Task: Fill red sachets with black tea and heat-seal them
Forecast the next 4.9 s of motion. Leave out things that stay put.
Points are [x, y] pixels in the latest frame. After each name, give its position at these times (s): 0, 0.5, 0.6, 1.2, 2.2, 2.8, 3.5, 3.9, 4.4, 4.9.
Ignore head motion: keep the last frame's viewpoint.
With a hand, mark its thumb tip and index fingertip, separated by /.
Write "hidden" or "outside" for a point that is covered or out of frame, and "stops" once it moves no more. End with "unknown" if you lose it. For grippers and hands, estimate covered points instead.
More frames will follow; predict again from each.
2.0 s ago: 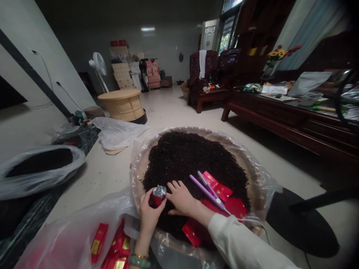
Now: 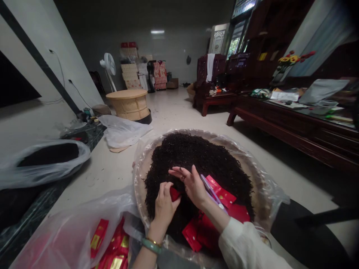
red foil tea sachet with gold label: [174, 194] [171, 194] [171, 193] [166, 195] [167, 194] [168, 197] [173, 196] [176, 196] [178, 207] [176, 210]
left hand: [176, 195]/[173, 183] [172, 193]/[169, 184] [172, 193]/[168, 184] [168, 193]/[164, 184] [167, 196]/[165, 184] [171, 199]/[166, 187] [170, 201]/[169, 187] [180, 204]/[172, 187] [181, 205]/[177, 196] [174, 197]/[174, 198]
right hand: [193, 164]/[173, 169] [176, 189]/[168, 183] [176, 188]/[167, 182] [180, 219]/[173, 212] [171, 192]/[167, 189] [176, 183]/[171, 184] [176, 193]/[181, 203] [175, 185]/[179, 202] [173, 206]/[175, 207] [177, 195]/[176, 182]

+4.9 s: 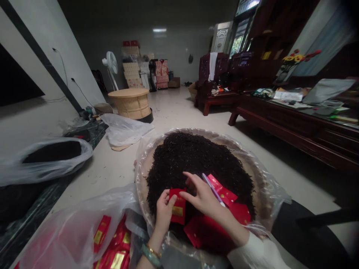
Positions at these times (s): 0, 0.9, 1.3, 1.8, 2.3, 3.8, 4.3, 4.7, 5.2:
red foil tea sachet with gold label: [177, 207] [185, 219] [183, 211] [187, 215] [187, 218] [186, 219] [185, 219] [184, 218] [188, 217]
purple handheld heat sealer: [214, 191] [214, 191] [205, 185] [199, 196] [194, 195] [194, 197] [193, 197] [194, 195] [207, 185]
left hand: [176, 194]/[175, 195] [193, 206]/[190, 200] [192, 203]/[188, 197] [196, 207]/[191, 199] [184, 194]/[185, 190] [195, 211]/[190, 200] [195, 211]/[189, 200] [194, 210]/[189, 201] [186, 195]/[188, 202]
right hand: [179, 193]/[177, 180] [179, 193]/[183, 199] [203, 189]/[205, 178] [196, 200]/[191, 189] [189, 199]/[186, 198] [192, 202]/[187, 196] [191, 200]/[186, 197] [193, 197]/[188, 192] [195, 193]/[193, 189]

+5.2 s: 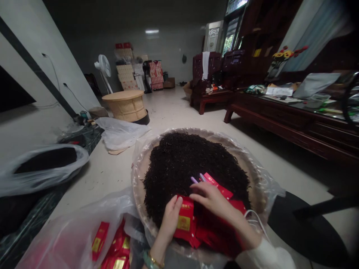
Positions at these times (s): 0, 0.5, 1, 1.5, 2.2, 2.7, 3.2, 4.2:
red foil tea sachet with gold label: [218, 186] [218, 186] [218, 186] [212, 170] [181, 212] [179, 216] [177, 204] [177, 203]
purple handheld heat sealer: [201, 185] [203, 193] stops
left hand: [182, 196]/[185, 203] [180, 196]/[185, 203] [160, 195]/[164, 191] [176, 192]/[177, 188] [181, 199]/[182, 189] [177, 196]/[185, 200] [177, 199]/[180, 201] [169, 210]/[176, 196]
right hand: [191, 193]/[190, 190] [185, 201]/[193, 208] [193, 178]/[192, 171] [216, 175]/[211, 172] [183, 194]/[174, 184] [184, 203]/[179, 207] [181, 208]/[178, 214] [173, 205]/[166, 211]

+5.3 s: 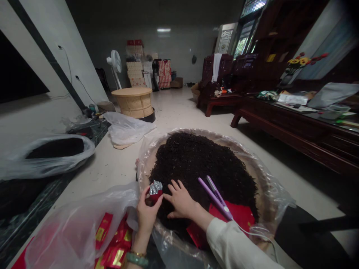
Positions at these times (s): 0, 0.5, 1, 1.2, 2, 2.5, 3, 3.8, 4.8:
red foil tea sachet with gold label: [155, 192] [158, 192] [168, 193] [177, 191] [176, 193] [175, 199] [167, 198] [171, 194] [185, 198]
left hand: [160, 194]/[150, 186] [162, 194]/[154, 185] [171, 195]/[166, 184] [178, 195]/[174, 183] [178, 195]/[174, 183] [177, 194]/[169, 184] [170, 197]/[163, 186] [173, 195]/[168, 184] [183, 211]/[182, 193]
right hand: [167, 219]/[162, 194] [174, 216]/[169, 210] [190, 188]/[188, 180] [193, 189]/[188, 180] [185, 193]/[176, 187] [189, 188]/[181, 180] [179, 212]/[173, 201] [178, 193]/[169, 180] [189, 188]/[194, 199]

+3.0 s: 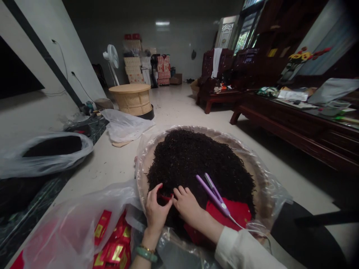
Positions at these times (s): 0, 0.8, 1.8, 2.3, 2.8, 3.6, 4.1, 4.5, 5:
red foil tea sachet with gold label: [164, 196] [169, 192] [183, 196] [181, 201] [182, 203] [186, 212] [189, 219] stops
left hand: [168, 194]/[160, 184] [171, 193]/[166, 182] [181, 208]/[180, 190] [188, 213]/[187, 192] [188, 210]/[186, 205] [192, 207]/[189, 204] [193, 208]/[191, 202] [188, 199]/[189, 201] [192, 206]/[191, 204]
right hand: [176, 209]/[171, 199] [175, 191]/[166, 178] [186, 186]/[192, 197] [183, 199]/[182, 209] [182, 204]/[186, 207] [177, 194]/[187, 198] [176, 199]/[184, 199] [177, 193]/[188, 198] [176, 199]/[187, 199]

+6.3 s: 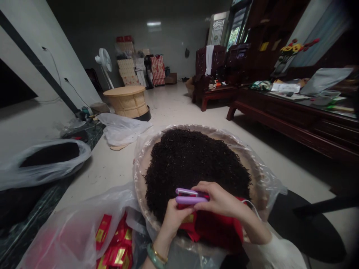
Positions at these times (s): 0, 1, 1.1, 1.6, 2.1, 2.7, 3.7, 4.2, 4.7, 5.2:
red foil tea sachet with gold label: [188, 215] [186, 216] [185, 217] [185, 218] [185, 219] [183, 222] [185, 214] outside hidden hidden
red foil tea sachet: [194, 235] [194, 235] [194, 235] [194, 235] [194, 235] [194, 235] [194, 235] [194, 235] [190, 229] [180, 205]
purple handheld heat sealer: [193, 197] [192, 196] [193, 196] [192, 196] [192, 196] [194, 193] [204, 201] stops
left hand: [198, 207]/[194, 200] [195, 207]/[191, 199] [195, 206]/[191, 198] [185, 193]/[187, 192] [185, 194]/[187, 192] [178, 190]/[185, 192] [170, 191]/[177, 193] [158, 195]/[161, 191] [168, 198]/[170, 197] [177, 196]/[176, 192]
right hand: [193, 208]/[189, 196] [192, 203]/[190, 199] [194, 204]/[190, 198] [192, 203]/[190, 201] [192, 203]/[189, 201] [193, 200]/[190, 190] [190, 188]/[193, 198] [176, 215]/[171, 215] [182, 208]/[182, 213] [190, 196]/[184, 195]

